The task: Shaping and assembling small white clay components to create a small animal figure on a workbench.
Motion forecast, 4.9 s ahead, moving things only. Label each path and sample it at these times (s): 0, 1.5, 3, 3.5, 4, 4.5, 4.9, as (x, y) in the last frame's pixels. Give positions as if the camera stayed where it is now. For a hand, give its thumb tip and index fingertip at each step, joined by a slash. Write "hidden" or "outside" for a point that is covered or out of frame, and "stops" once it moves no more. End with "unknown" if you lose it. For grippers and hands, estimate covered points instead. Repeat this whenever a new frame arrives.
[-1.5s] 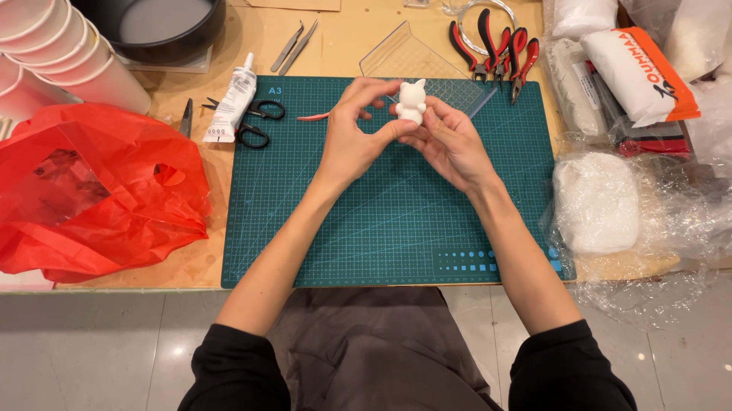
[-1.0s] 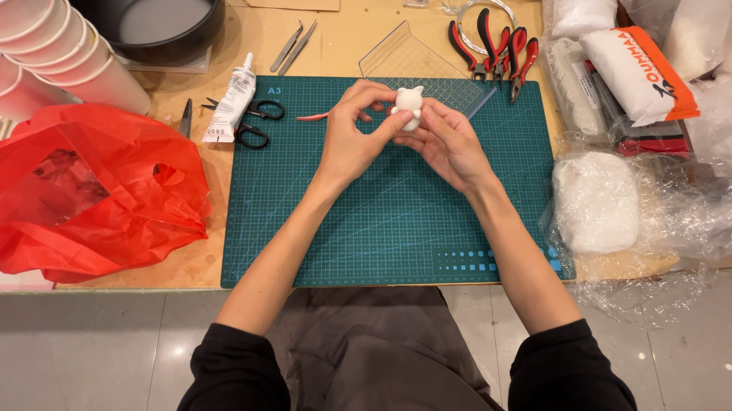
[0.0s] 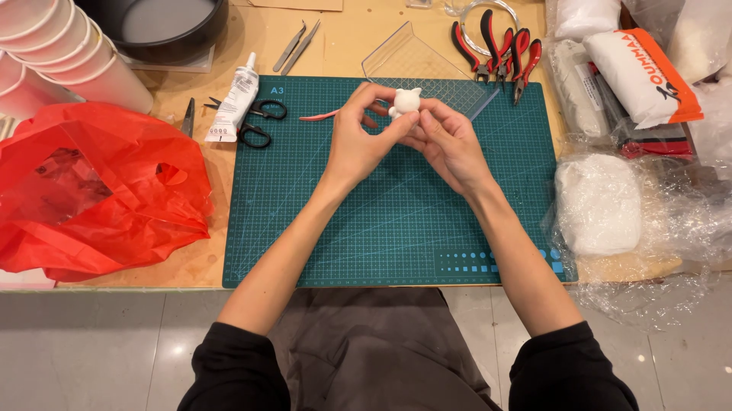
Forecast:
white clay cat figure: (405, 104) (390, 116) stops
left hand: (412, 118)/(401, 101) (391, 129)/(388, 106) (386, 126)/(385, 111) stops
right hand: (427, 111)/(406, 103) (400, 133)/(404, 98) (394, 132)/(399, 116) (398, 130)/(405, 118) (398, 129)/(403, 121) stops

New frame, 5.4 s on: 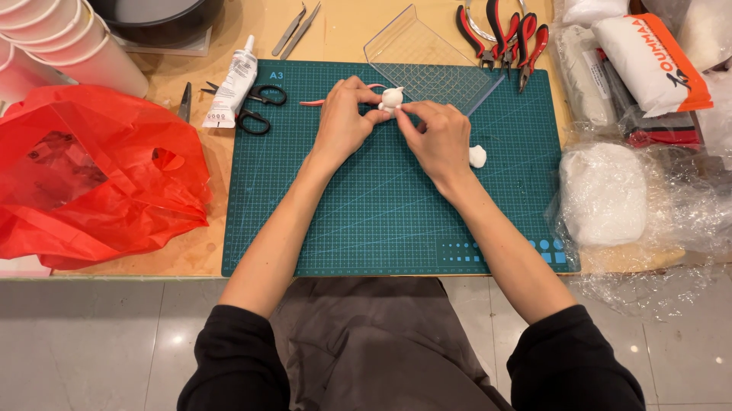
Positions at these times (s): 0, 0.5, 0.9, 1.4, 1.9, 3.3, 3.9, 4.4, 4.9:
small lump of white clay: (477, 156) (477, 156) (465, 148) (448, 137) (428, 129) (431, 132) (429, 143) (434, 130) (429, 150)
left hand: (387, 116)/(384, 99) (389, 115)/(385, 99) (386, 120)/(385, 98) (405, 98)/(412, 74) (423, 127)/(430, 113) (417, 122)/(417, 115) (423, 134)/(421, 128) (376, 76)/(380, 96) (370, 77)/(378, 92)
right hand: (398, 113)/(404, 111) (399, 111)/(404, 106) (437, 119)/(450, 103) (457, 138)/(442, 130) (434, 118)/(412, 131) (432, 121)/(415, 125) (431, 127)/(417, 135) (429, 124)/(415, 123) (407, 155)/(411, 143)

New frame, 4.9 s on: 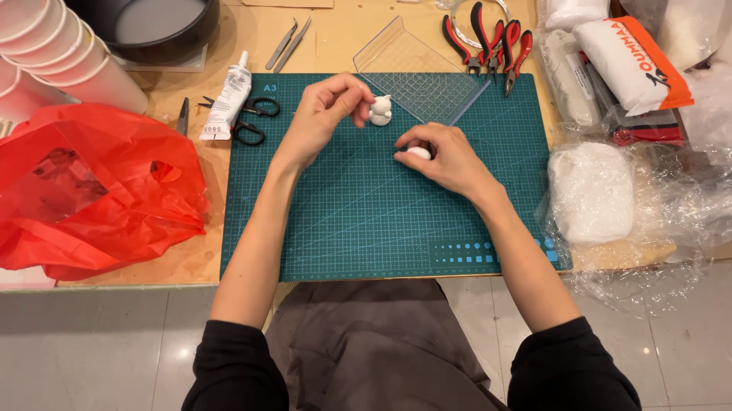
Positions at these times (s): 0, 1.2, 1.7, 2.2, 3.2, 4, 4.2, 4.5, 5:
white clay cat figure: (381, 111) (384, 106) (413, 84) (406, 83) (420, 68) (453, 57) (458, 56) (455, 55) (452, 55)
small lump of white clay: (419, 153) (413, 170) stops
tiny white clay ball: hidden hidden hidden (375, 99) (382, 102) (430, 127) (442, 134) stops
left hand: (356, 84)/(365, 98) (338, 77)/(344, 69) (376, 103)/(381, 98) (373, 99)/(381, 94) (377, 100)/(389, 99) (434, 153)/(447, 129) (431, 152)/(442, 131) stops
right hand: (397, 159)/(401, 147) (379, 125)/(390, 107) (409, 101)/(400, 84) (401, 101)/(393, 85) (424, 82)/(406, 78) (463, 71)/(439, 53) (468, 69)/(445, 52) (465, 69)/(443, 50) (462, 68)/(439, 52)

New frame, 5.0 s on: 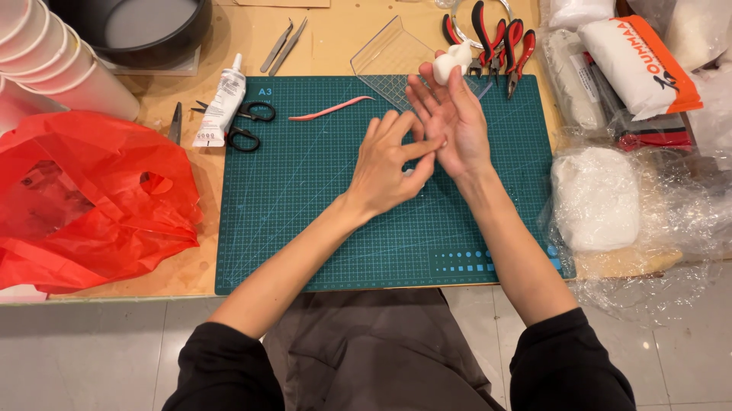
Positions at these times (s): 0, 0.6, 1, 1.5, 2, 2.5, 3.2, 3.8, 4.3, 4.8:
white clay cat figure: (452, 63) (435, 68) (415, 84) (408, 88) (407, 90) (407, 91) (401, 97) (411, 90) (407, 94) (405, 97)
tiny white clay ball: (444, 143) (427, 142) (383, 98) (385, 101) (386, 102) stops
left hand: (433, 157)/(443, 141) (426, 148)/(425, 138) (383, 103)/(381, 99) (387, 104)/(384, 100) (388, 104)/(383, 101) (384, 103)/(384, 110) (373, 100)/(386, 111) (386, 109)/(386, 95) (386, 110)/(386, 105) (384, 113)/(387, 107)
right hand: (461, 72)/(438, 54) (436, 80)/(420, 61) (411, 98)/(400, 83) (401, 106)/(395, 88) (399, 110)/(393, 89) (402, 108)/(401, 80) (394, 116)/(399, 84) (405, 107)/(399, 89) (402, 112)/(395, 92) (400, 117)/(392, 96)

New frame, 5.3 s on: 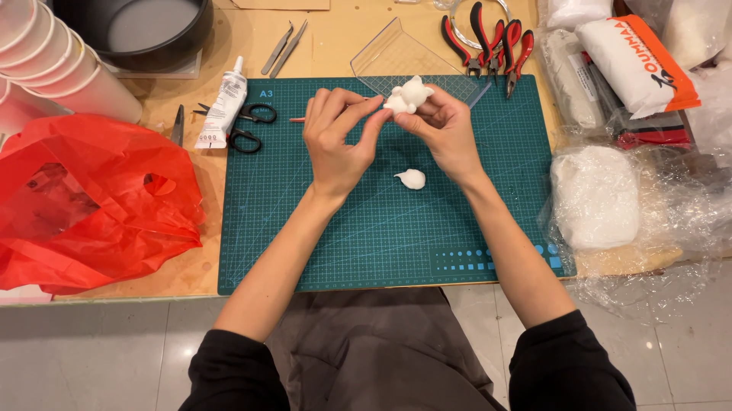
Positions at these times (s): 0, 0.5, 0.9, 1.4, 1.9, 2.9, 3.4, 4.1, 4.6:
white clay cat figure: (408, 96) (408, 97) (407, 98) (406, 101) (381, 126) (382, 130) (384, 132) (392, 141) (392, 141)
small lump of white clay: (412, 179) (412, 179) (412, 179) (412, 179) (412, 179) (412, 179) (412, 179) (422, 182) (426, 215)
tiny white clay ball: (387, 105) (389, 105) (389, 107) (387, 111) (373, 140) hidden hidden hidden hidden
left hand: (385, 110)/(379, 101) (383, 109)/(381, 100) (382, 111)/(383, 113) (378, 110)/(384, 118) (361, 131)/(362, 122) (381, 144)/(378, 126) (384, 143)/(379, 128) (414, 189)/(416, 175) (413, 221)/(412, 219)
right hand: (399, 117)/(399, 93) (399, 116)/(402, 89) (398, 118)/(399, 89) (395, 121)/(399, 95) (382, 146)/(382, 122) (388, 146)/(391, 128) (409, 143)/(409, 123) (426, 185)/(410, 176) (421, 218)/(406, 218)

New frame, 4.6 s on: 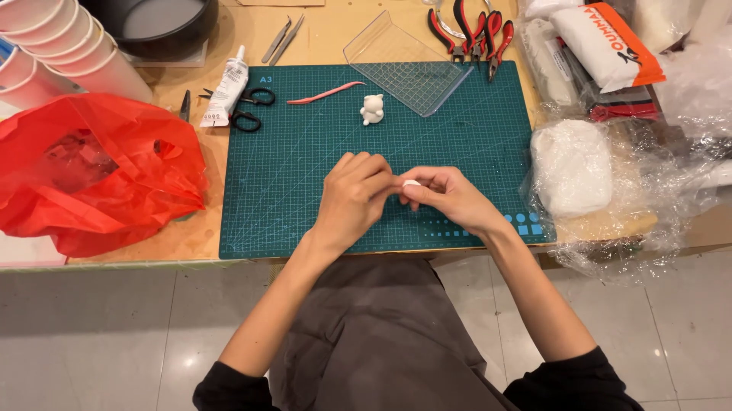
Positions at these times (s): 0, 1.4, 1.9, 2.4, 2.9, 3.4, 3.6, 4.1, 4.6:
small lump of white clay: (411, 185) (410, 193) (411, 192) (409, 178) (405, 174) (398, 186) (399, 182) (402, 184) (420, 165)
left hand: (397, 185)/(396, 183) (397, 184)/(403, 176) (400, 184)/(398, 180) (398, 174)/(404, 162) (401, 176)/(402, 159) (387, 181)/(387, 174) (389, 174)/(391, 161) (394, 177)/(389, 168) (354, 140)/(363, 126)
right hand: (406, 188)/(393, 191) (408, 184)/(400, 204) (409, 179)/(399, 199) (407, 170)/(402, 187) (408, 164)/(390, 173) (397, 177)/(388, 193) (399, 171)/(383, 183) (398, 170)/(386, 187) (408, 167)/(403, 171)

